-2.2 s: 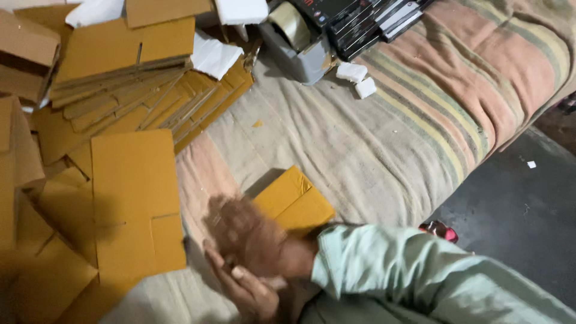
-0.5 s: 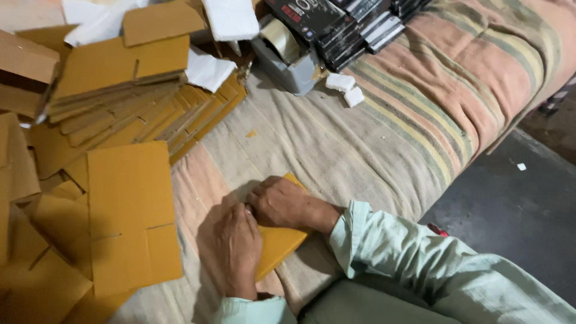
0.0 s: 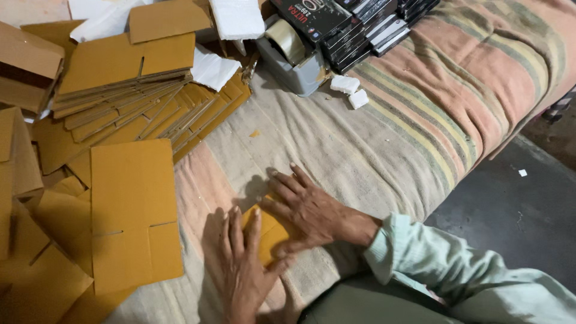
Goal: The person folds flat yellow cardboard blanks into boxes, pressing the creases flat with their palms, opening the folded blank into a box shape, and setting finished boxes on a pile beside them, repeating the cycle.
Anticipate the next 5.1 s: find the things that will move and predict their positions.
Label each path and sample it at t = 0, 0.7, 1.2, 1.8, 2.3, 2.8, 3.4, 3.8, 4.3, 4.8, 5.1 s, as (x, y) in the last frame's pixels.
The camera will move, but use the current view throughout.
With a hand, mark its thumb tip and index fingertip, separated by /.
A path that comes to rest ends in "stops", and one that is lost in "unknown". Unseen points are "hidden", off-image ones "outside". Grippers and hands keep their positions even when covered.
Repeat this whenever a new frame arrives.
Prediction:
yellow cardboard box: (272, 229) (271, 222) (270, 226) (268, 230) (268, 229) (270, 227) (251, 200) hidden hidden hidden hidden
yellow cardboard box blank: (136, 214) (136, 214) (136, 214) (136, 214) (136, 214) (136, 214) (136, 214) (136, 214) (145, 216) (241, 227) (241, 225)
left hand: (291, 252)/(253, 208) (297, 259)/(258, 209) (260, 222)/(243, 203) (244, 221)/(228, 207) (240, 226)/(222, 214) (246, 226)/(213, 216) (195, 268)/(175, 261) (140, 260)/(100, 292) (161, 270)/(150, 266) (187, 291)/(181, 268) (199, 279)/(189, 247)
right hand: (278, 247)/(266, 196) (286, 258)/(261, 200) (266, 224)/(267, 186) (270, 207)/(266, 177) (276, 195)/(275, 165) (286, 198)/(288, 166) (282, 193)/(287, 162) (102, 262)/(64, 272) (273, 259)/(259, 240) (310, 184)/(295, 156) (294, 202)/(285, 163)

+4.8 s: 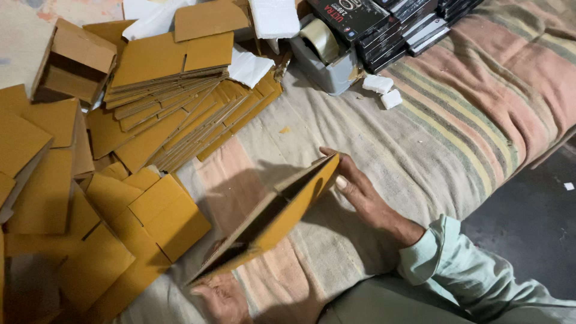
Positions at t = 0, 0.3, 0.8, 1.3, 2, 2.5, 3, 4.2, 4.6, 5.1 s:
yellow cardboard box blank: (268, 219) (269, 216) (281, 209) (280, 213) (279, 206) (276, 213) (275, 217) (283, 210) (287, 211) (289, 207)
left hand: (213, 276)/(208, 254) (226, 265)/(218, 235) (205, 284)/(204, 221) (272, 251)/(267, 228) (264, 234)/(264, 228) (258, 230)/(244, 210) (237, 255)/(234, 209) (308, 189)/(290, 163) (264, 201)/(239, 185) (281, 211)/(256, 183)
right hand: (338, 181)/(323, 153) (322, 198)/(314, 159) (358, 207)/(356, 161) (327, 224)/(316, 179) (316, 202)/(308, 172) (293, 201)/(295, 153) (279, 205)/(285, 165) (305, 180)/(298, 148) (308, 184)/(299, 150) (312, 180)/(302, 151)

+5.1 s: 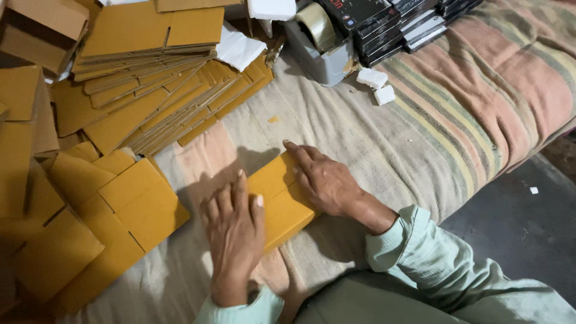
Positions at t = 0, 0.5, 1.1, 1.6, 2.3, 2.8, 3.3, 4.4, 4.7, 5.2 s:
yellow cardboard box blank: (275, 200) (266, 198) (266, 198) (269, 203) (269, 203) (261, 210) stops
left hand: (266, 203)/(241, 172) (281, 244)/(243, 203) (266, 226)/(245, 202) (238, 207)/(211, 193) (214, 221)/(213, 210) (214, 224)/(220, 211) (237, 201)/(218, 184) (250, 186)/(241, 190) (247, 193)/(235, 192) (248, 201)/(232, 177)
right hand: (299, 173)/(290, 142) (302, 222)/(285, 181) (301, 205)/(298, 173) (278, 165)/(292, 144) (229, 235)/(226, 192) (266, 194)/(273, 160) (269, 178)/(272, 141) (267, 180)/(276, 161) (258, 191)/(265, 166) (253, 194)/(249, 161)

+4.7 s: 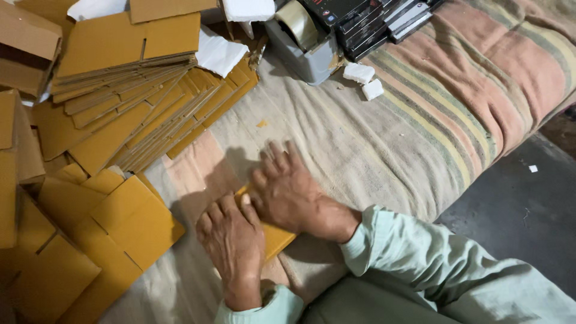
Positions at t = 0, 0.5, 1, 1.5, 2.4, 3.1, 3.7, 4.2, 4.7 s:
yellow cardboard box blank: (263, 219) (260, 218) (264, 212) (259, 209) (259, 208) (266, 207) stops
left hand: (241, 201)/(231, 202) (243, 210)/(226, 186) (229, 219)/(206, 197) (244, 246)/(225, 221) (237, 242)/(220, 226) (253, 209)/(223, 194) (250, 211)/(229, 194) (249, 213)/(228, 195) (246, 216)/(226, 195)
right hand: (252, 200)/(258, 172) (248, 202)/(242, 169) (272, 181)/(267, 142) (292, 202)/(285, 165) (284, 203)/(289, 169) (264, 203)/(271, 159) (264, 201)/(272, 158) (266, 200)/(271, 160) (270, 198)/(270, 160)

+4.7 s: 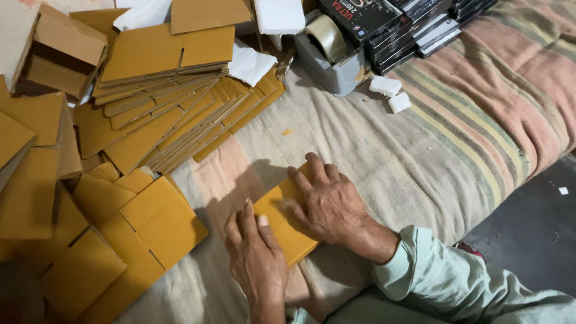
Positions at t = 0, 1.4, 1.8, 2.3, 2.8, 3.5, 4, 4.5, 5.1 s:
yellow cardboard box blank: (288, 217) (287, 217) (286, 219) (285, 218) (284, 218) (285, 219) (283, 219) (268, 186) (281, 193)
left hand: (267, 222)/(248, 200) (265, 219)/(246, 202) (260, 225)/(247, 201) (261, 222)/(246, 201) (266, 221)/(245, 203) (258, 226)/(246, 203) (257, 228)/(223, 221) (219, 234)/(188, 211) (254, 236)/(234, 213)
right hand: (291, 205)/(293, 168) (287, 208)/(295, 167) (305, 199)/(294, 166) (307, 200)/(295, 170) (283, 210)/(295, 170) (299, 195)/(296, 168) (299, 198)/(321, 153) (318, 201)/(305, 145) (322, 202)/(318, 175)

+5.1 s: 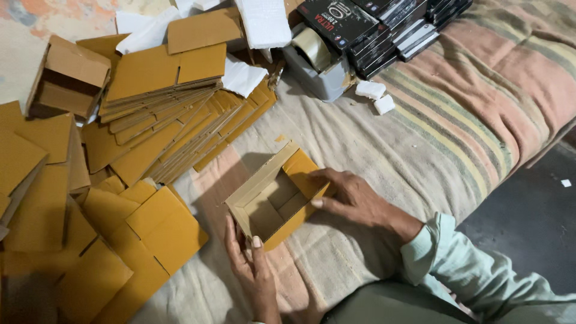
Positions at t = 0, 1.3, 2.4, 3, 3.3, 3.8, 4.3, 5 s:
yellow cardboard box blank: (277, 196) (273, 195) (274, 206) (284, 199) (286, 200) (289, 217) (292, 215) (292, 213)
left hand: (253, 239)/(233, 218) (267, 213)/(218, 198) (235, 256)/(215, 218) (259, 182)/(252, 178) (261, 174)/(256, 182) (269, 195)/(264, 201) (305, 260)/(276, 208) (305, 255)/(270, 212)
right hand: (317, 203)/(312, 177) (310, 186)/(306, 148) (273, 186)/(281, 151) (260, 187)/(268, 181) (285, 163)/(290, 156) (277, 200)/(287, 188) (300, 256)/(283, 198) (304, 254)/(285, 196)

